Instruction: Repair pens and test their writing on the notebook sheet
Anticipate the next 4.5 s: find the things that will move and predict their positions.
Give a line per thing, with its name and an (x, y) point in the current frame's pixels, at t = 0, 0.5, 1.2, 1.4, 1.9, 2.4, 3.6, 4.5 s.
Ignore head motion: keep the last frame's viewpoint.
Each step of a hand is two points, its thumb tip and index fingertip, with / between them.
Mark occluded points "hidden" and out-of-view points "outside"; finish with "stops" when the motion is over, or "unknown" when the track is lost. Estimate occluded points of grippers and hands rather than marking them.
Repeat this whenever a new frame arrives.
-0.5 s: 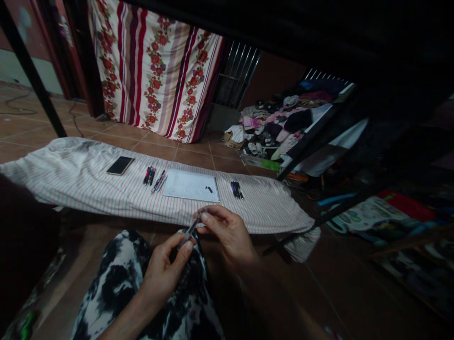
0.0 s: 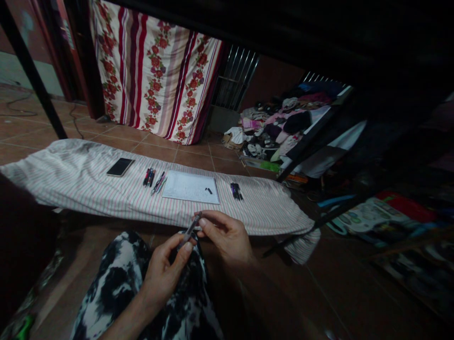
clear gray pen barrel: (187, 236) (186, 232) (190, 223) (190, 222) (190, 219) (190, 222) (188, 235) (188, 237)
black pen grip sleeve: (211, 192) (211, 192) (211, 192) (211, 192) (211, 192) (216, 190) (225, 204) (224, 202)
left hand: (193, 243)/(198, 241) (191, 242)/(194, 244) (195, 230)/(196, 232) (196, 227)/(197, 229) (194, 223)/(195, 227) (195, 226)/(196, 229) (197, 244)/(197, 243) (196, 248)/(196, 248)
right hand: (200, 220)/(196, 215) (209, 212)/(207, 209) (215, 204)/(212, 202) (216, 197)/(213, 195) (211, 192)/(211, 190) (216, 193)/(215, 191) (220, 209)/(222, 202) (224, 204)/(224, 203)

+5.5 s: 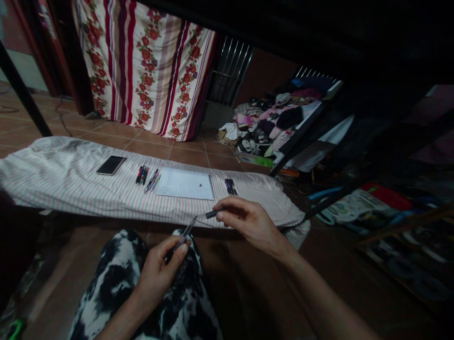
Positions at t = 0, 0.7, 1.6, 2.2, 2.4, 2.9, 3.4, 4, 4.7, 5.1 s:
clear gray pen barrel: (182, 238) (186, 242) (185, 244) (184, 245) (184, 246) (185, 251) (187, 257) (185, 251) (179, 235) (182, 227)
black pen grip sleeve: (211, 214) (205, 219) (201, 228) (195, 236) (196, 238) (194, 246) hidden hidden (187, 221) (188, 215)
left hand: (188, 245)/(192, 241) (190, 250)/(193, 252) (190, 249)/(193, 248) (192, 248)/(195, 248) (191, 248)/(196, 251) (190, 254)/(193, 261) (188, 262)/(193, 264) (186, 254)/(191, 254) (187, 238)/(190, 246) (189, 229)/(188, 240)
right hand: (217, 214)/(214, 210) (213, 215)/(205, 214) (209, 223)/(200, 219) (201, 235)/(192, 234) (202, 237)/(194, 239) (199, 246)/(199, 249) (196, 252)/(200, 255) (193, 246)/(197, 248) (180, 228)/(181, 224) (182, 220)/(188, 227)

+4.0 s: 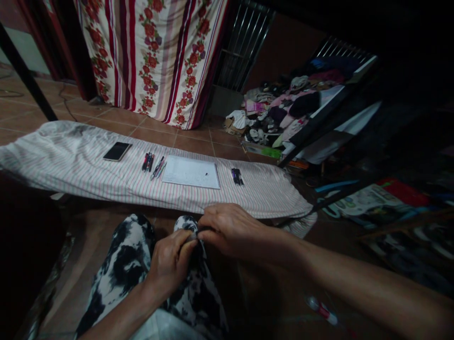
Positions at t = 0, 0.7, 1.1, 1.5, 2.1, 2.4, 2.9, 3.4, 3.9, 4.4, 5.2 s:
clear gray pen barrel: (193, 237) (188, 221) (190, 214) (192, 210) (191, 203) (189, 197) (189, 197) (192, 201) (191, 205) (192, 204) (190, 211)
black pen grip sleeve: hidden (196, 208) (196, 203) (196, 199) (194, 194) (191, 188) (193, 190) (196, 195) (195, 199) (196, 198) (195, 202)
small pen tip cone: (206, 174) (206, 174) (206, 174) (206, 174) (206, 174) (206, 174) (206, 174) (206, 174) hidden hidden (207, 183)
left hand: (194, 240)/(199, 240) (196, 225)/(198, 232) (198, 216)/(196, 227) (197, 211)/(194, 226) (196, 204)/(198, 214) (193, 196)/(196, 204) (192, 193)/(197, 204) (193, 196)/(193, 214) (192, 199)/(197, 211) (193, 199)/(193, 216) (193, 207)/(199, 217)
right hand: (202, 233)/(205, 234) (190, 215)/(190, 211) (191, 207)/(196, 214) (191, 202)/(193, 208) (191, 197)/(192, 200) (196, 186)/(193, 183) (208, 182)/(203, 180) (211, 175)/(207, 173) (208, 175)/(205, 175) unknown

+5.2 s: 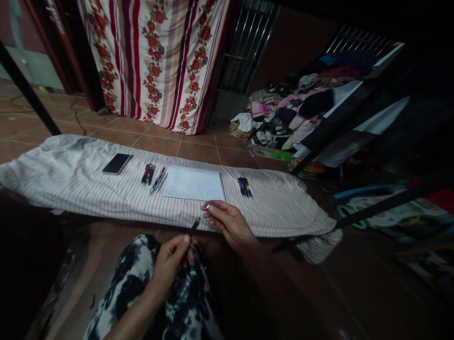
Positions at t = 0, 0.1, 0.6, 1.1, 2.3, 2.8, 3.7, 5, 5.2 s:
clear gray pen barrel: (188, 239) (189, 240) (188, 249) (188, 251) (186, 253) (186, 253) (185, 254) stops
black pen grip sleeve: (194, 228) (194, 230) (195, 236) (195, 240) (193, 242) (193, 242) (192, 243) (192, 247) (192, 248)
small pen tip cone: (207, 206) (208, 210) (203, 224) (202, 228) (200, 232) (199, 232) hidden hidden hidden
left hand: (191, 236)/(198, 246) (191, 237)/(198, 248) (191, 247)/(197, 257) (191, 250)/(197, 260) (191, 251)/(197, 259) (190, 250)/(196, 260) (189, 250)/(194, 257) (187, 258)/(192, 256) (187, 258)/(191, 255)
right hand: (208, 207)/(206, 207) (208, 212)/(205, 210) (205, 224)/(203, 219) (204, 228)/(202, 222) (203, 232)/(200, 225) (200, 233)/(198, 226) (198, 235)/(197, 229) (203, 241)/(199, 241) (202, 242)/(198, 241)

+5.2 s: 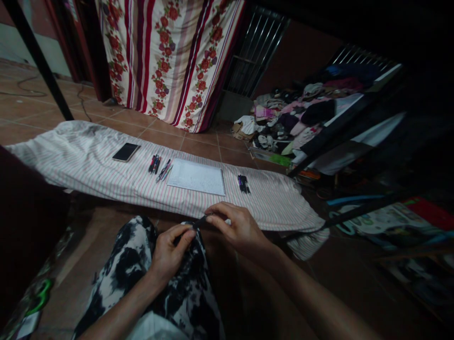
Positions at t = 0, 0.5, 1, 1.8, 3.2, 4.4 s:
left hand: (194, 231)/(197, 231) (196, 229)/(198, 242) (195, 230)/(198, 236) (192, 235)/(197, 231) (192, 236)/(195, 233) (194, 235)/(196, 238)
right hand: (209, 217)/(205, 217) (211, 215)/(202, 217) (208, 216)/(202, 215) (207, 214)/(214, 227) (207, 215)/(212, 225) (206, 219)/(202, 217)

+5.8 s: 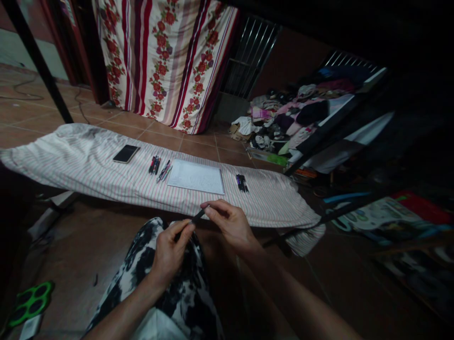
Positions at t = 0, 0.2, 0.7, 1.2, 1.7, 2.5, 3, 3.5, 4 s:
clear gray pen barrel: (191, 224) (191, 224) (199, 227) (210, 229) (215, 226) (216, 223) (219, 218) (226, 211) (225, 209)
black pen grip sleeve: (198, 216) (198, 216) (205, 217) (217, 216) (223, 213) (224, 208) (226, 206) (233, 198) (233, 193)
small pen tip cone: hidden hidden hidden (225, 204) (230, 206) (229, 200) (230, 200) (237, 191) (238, 186)
left hand: (193, 226)/(197, 222) (194, 225)/(197, 223) (202, 232)/(206, 224) (213, 235)/(216, 232) (216, 233)/(217, 230) (219, 229)/(221, 231) (223, 225)/(222, 227) (229, 216)/(231, 221) (217, 215)/(219, 217)
right hand: (206, 208)/(201, 207) (205, 210)/(199, 206) (210, 212)/(207, 206) (223, 212)/(219, 203) (224, 213)/(221, 206) (225, 212)/(219, 205) (224, 211)/(220, 206) (228, 205)/(224, 203) (228, 196)/(228, 197)

